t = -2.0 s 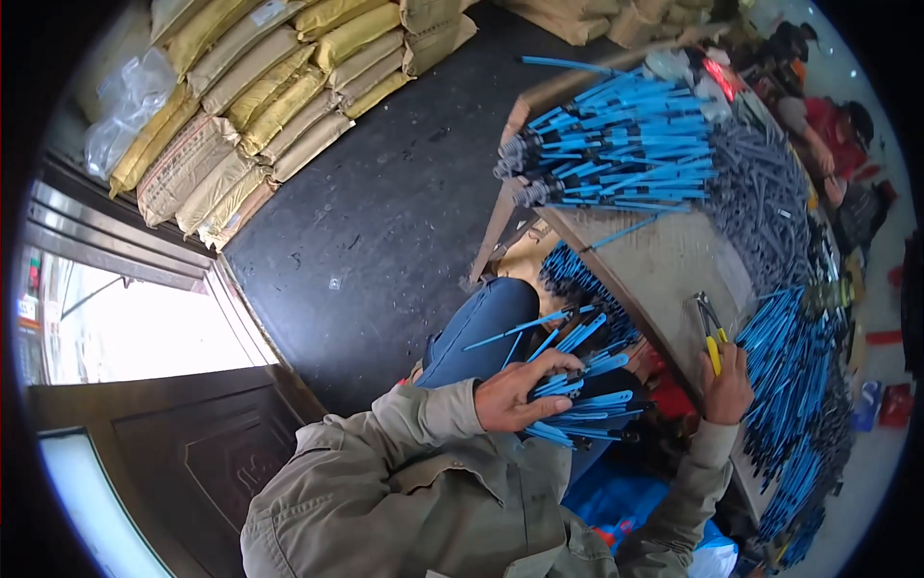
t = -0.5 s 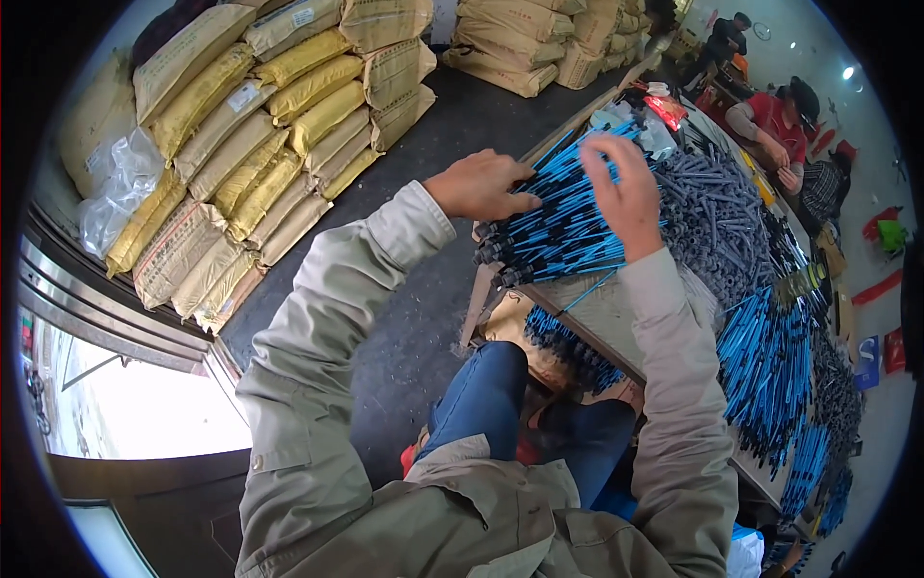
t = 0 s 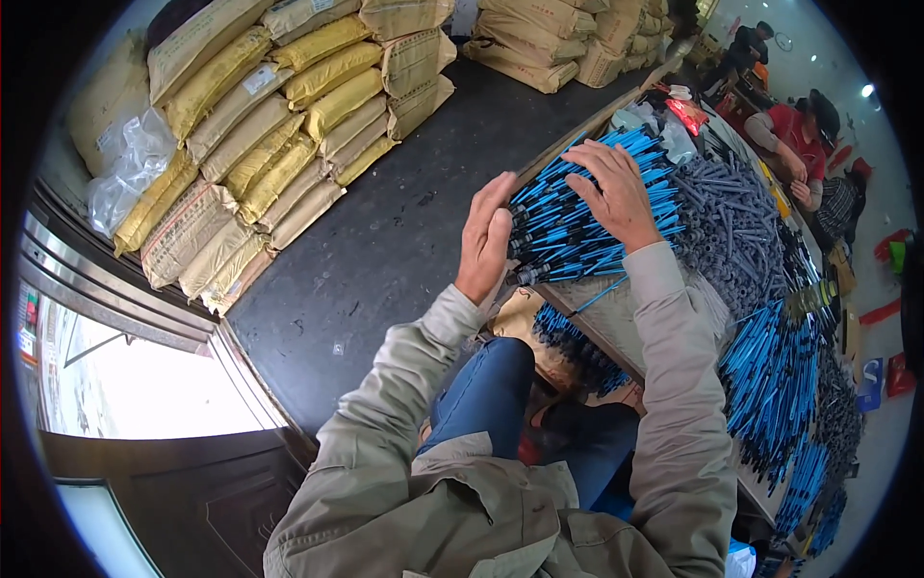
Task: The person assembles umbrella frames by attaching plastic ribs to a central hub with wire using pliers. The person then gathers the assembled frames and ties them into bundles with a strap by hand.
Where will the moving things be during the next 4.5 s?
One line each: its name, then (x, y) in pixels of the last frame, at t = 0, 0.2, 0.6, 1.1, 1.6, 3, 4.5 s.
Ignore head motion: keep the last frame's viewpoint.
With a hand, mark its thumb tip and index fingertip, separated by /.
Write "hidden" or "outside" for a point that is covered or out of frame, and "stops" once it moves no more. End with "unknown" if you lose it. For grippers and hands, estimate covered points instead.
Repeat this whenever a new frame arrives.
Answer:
left hand: (505, 208)/(510, 178) (472, 201)/(501, 176) (449, 197)/(498, 181) (425, 207)/(464, 205) (227, 429)/(231, 424) (489, 437)/(486, 431) (396, 419)/(438, 445)
right hand: (571, 179)/(571, 158) (559, 174)/(562, 150) (555, 157)/(552, 139) (605, 202)/(580, 175) (520, 401)/(511, 389) (683, 394)/(684, 391) (689, 457)/(665, 431)

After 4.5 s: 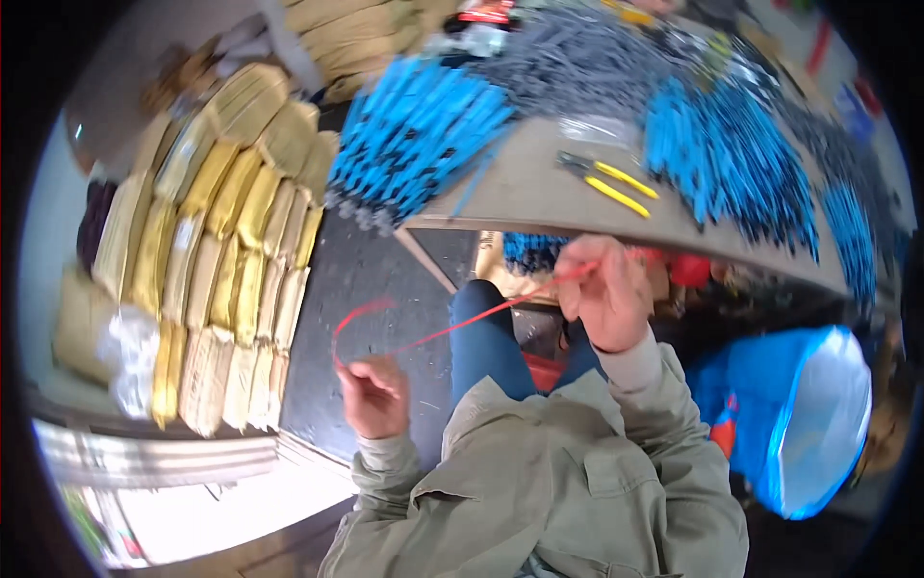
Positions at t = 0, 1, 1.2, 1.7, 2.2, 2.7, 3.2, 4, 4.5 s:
bundle of blue umbrella frames: (411, 137) (434, 151) (450, 144) (474, 147) (467, 166) (406, 226) (417, 248) (332, 212) (422, 99)
red plastic strap: (469, 318) (399, 217) (448, 213) (420, 154) (472, 142) (418, 233) (460, 273) (450, 255) (445, 153)
left hand: (331, 371)/(369, 377) (398, 261)/(422, 259) (446, 269)/(474, 279) (356, 205)/(382, 213) (409, 165)/(421, 171) (367, 233)/(386, 226) (394, 260)/(415, 244) (322, 244)/(340, 230) (384, 107)/(400, 108)
right hand: (612, 254)/(559, 246) (366, 133)/(365, 138) (418, 127)/(418, 136) (504, 62)/(484, 81) (528, 139)/(538, 147) (477, 217)/(477, 214) (484, 195)/(482, 191) (449, 136)/(438, 160) (488, 53)/(478, 73)

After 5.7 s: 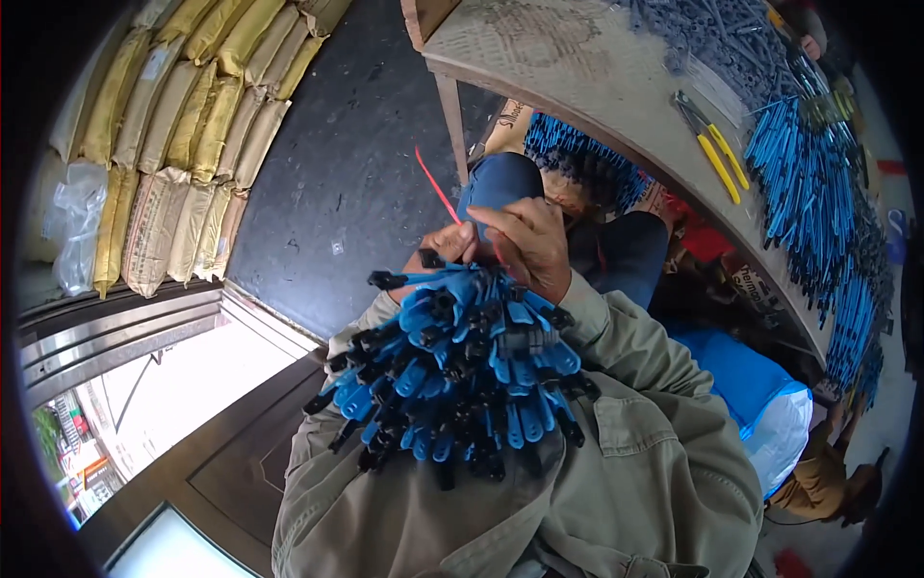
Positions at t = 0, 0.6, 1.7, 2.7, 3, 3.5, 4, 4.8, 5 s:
bundle of blue umbrella frames: (455, 368) (448, 351) (469, 296) (471, 343) (480, 329) (479, 318) (481, 304) (419, 194) (472, 234)
red plastic strap: (459, 221) (459, 204) (488, 191) (494, 217) (497, 239) (474, 154) (459, 170) (441, 219) (480, 236)
left hand: (452, 225)/(473, 247) (471, 226)/(493, 255) (490, 226)/(515, 241) (489, 226)/(501, 259) (484, 227)/(497, 251) (460, 191)/(480, 204) (430, 214)/(448, 227) (415, 213)/(428, 204) (456, 260)/(471, 257)
right hand: (498, 237)/(486, 219) (433, 180)/(429, 149) (660, 10)/(664, 7) (539, 180)/(535, 175) (563, 199)/(557, 195) (568, 218)/(563, 217) (579, 257)/(576, 257) (454, 187)/(455, 187) (475, 179)/(472, 181)

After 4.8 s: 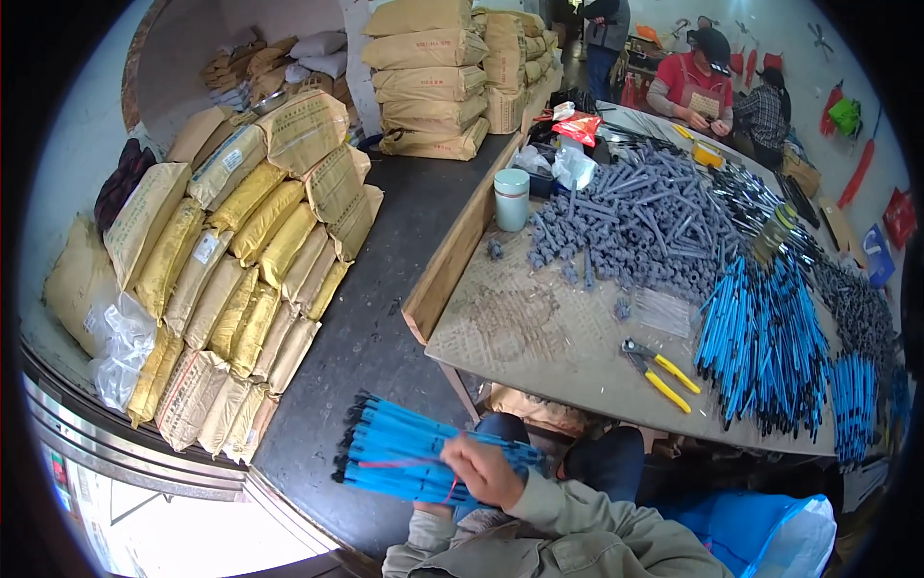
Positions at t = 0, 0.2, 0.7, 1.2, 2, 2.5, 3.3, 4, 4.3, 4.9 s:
bundle of blue umbrella frames: (430, 455) (475, 478) (480, 533) (499, 515) (518, 493) (522, 486) (529, 490) stops
red plastic strap: (448, 474) (483, 478) (487, 534) (497, 502) hidden hidden (521, 491) (543, 488) stops
left hand: (429, 463)/(439, 457) (464, 497)/(476, 495) (471, 548)/(472, 546) (492, 489)/(495, 488) (534, 484)/(534, 479) (485, 463)/(486, 448) (516, 462)/(511, 463) (548, 474)/(538, 484) (553, 468)/(543, 480) (554, 467)/(547, 477)
right hand: (453, 459)/(455, 458) (476, 435)/(474, 436) (470, 499)/(469, 494) (497, 459)/(500, 460) (465, 480)/(457, 475) (492, 494)/(490, 494) (529, 518)/(524, 520) (599, 439)/(591, 440) (574, 503)/(575, 498) (546, 494)/(554, 491)

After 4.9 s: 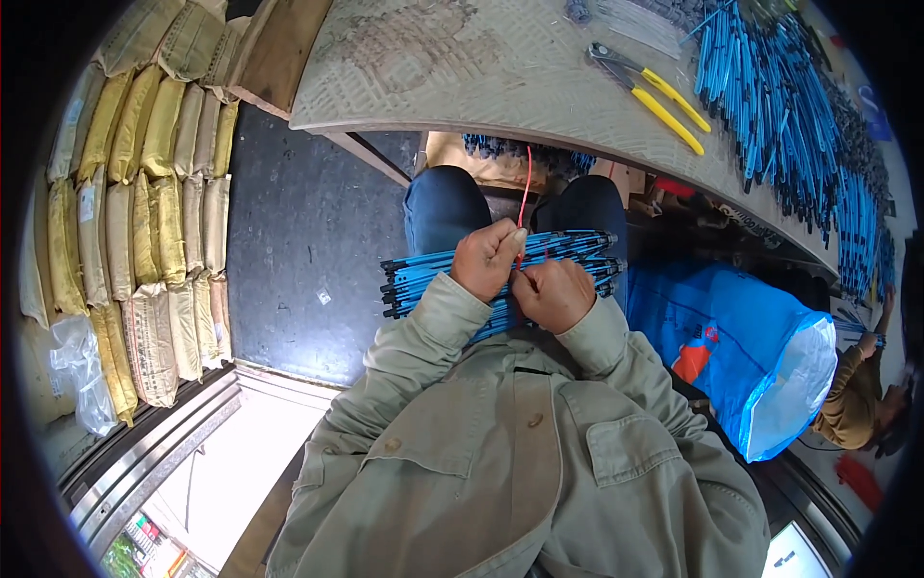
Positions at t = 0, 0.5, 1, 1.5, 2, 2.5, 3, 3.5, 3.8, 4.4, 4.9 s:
bundle of blue umbrella frames: (501, 279) (499, 281) (498, 281) (504, 271) (503, 271) (525, 288) (524, 282) (524, 310) stops
red plastic strap: (520, 260) (521, 266) (520, 267) (505, 263) (498, 255) (504, 274) (510, 291) (514, 305) (507, 291) (520, 287) (522, 292)
left hand: (523, 236)/(517, 251) (525, 240)/(516, 255) (524, 238)/(516, 253) (504, 210)/(500, 227) (467, 229)/(458, 234) (510, 256)/(517, 274) (524, 213)/(522, 219) (507, 254)/(506, 256) (501, 234)/(494, 245) (496, 269)/(479, 260) (514, 273)/(508, 269)
right hand: (521, 276)/(530, 270) (526, 272)/(537, 271) (555, 279)/(551, 297) (499, 327)/(506, 331) (486, 330)/(489, 324) (522, 348)/(526, 358) (524, 312)/(525, 327) (560, 334)/(558, 355) (521, 341)/(525, 358) (520, 329)/(526, 345) (520, 329)/(527, 344)

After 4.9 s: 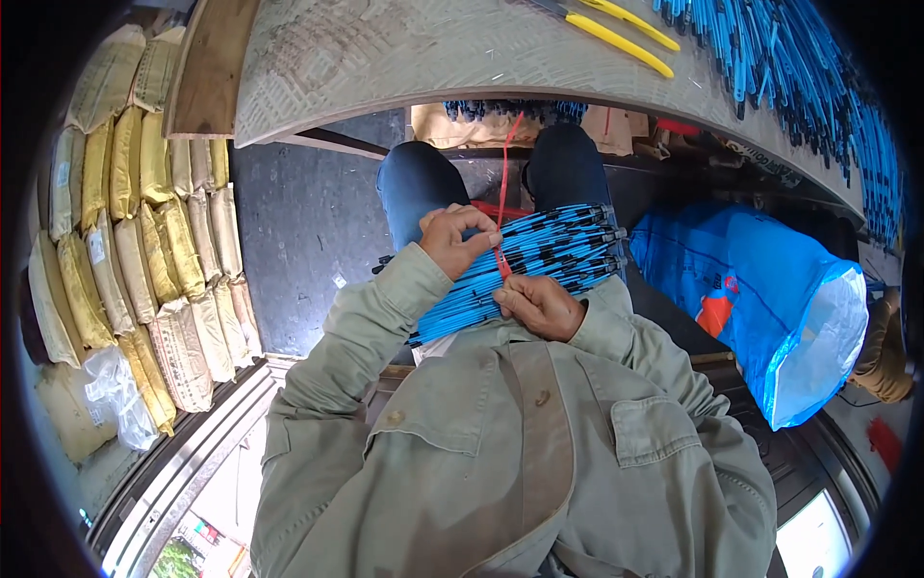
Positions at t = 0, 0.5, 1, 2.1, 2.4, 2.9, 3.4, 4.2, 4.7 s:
bundle of blue umbrella frames: (508, 272) (510, 272) (490, 279) (501, 262) (497, 268) (494, 276) (499, 277) (495, 271) (494, 267)
red plastic strap: (501, 257) (506, 272) (506, 281) (496, 250) (493, 248) (499, 248) stops
left hand: (492, 238)/(487, 235) (504, 254)/(506, 249) (497, 233)/(500, 226) (491, 251)/(489, 231) (495, 248)/(492, 224) (499, 253)/(501, 221) (502, 250)/(498, 221) (501, 237)/(500, 229) (501, 235)/(497, 230)
right hand: (498, 297)/(511, 312) (539, 276)/(543, 301) (415, 169)/(424, 188) (499, 258)/(502, 249) (501, 247)/(502, 240) (502, 252)/(503, 238) (514, 241)/(513, 235) (509, 236)/(508, 225) (507, 223)/(508, 221)

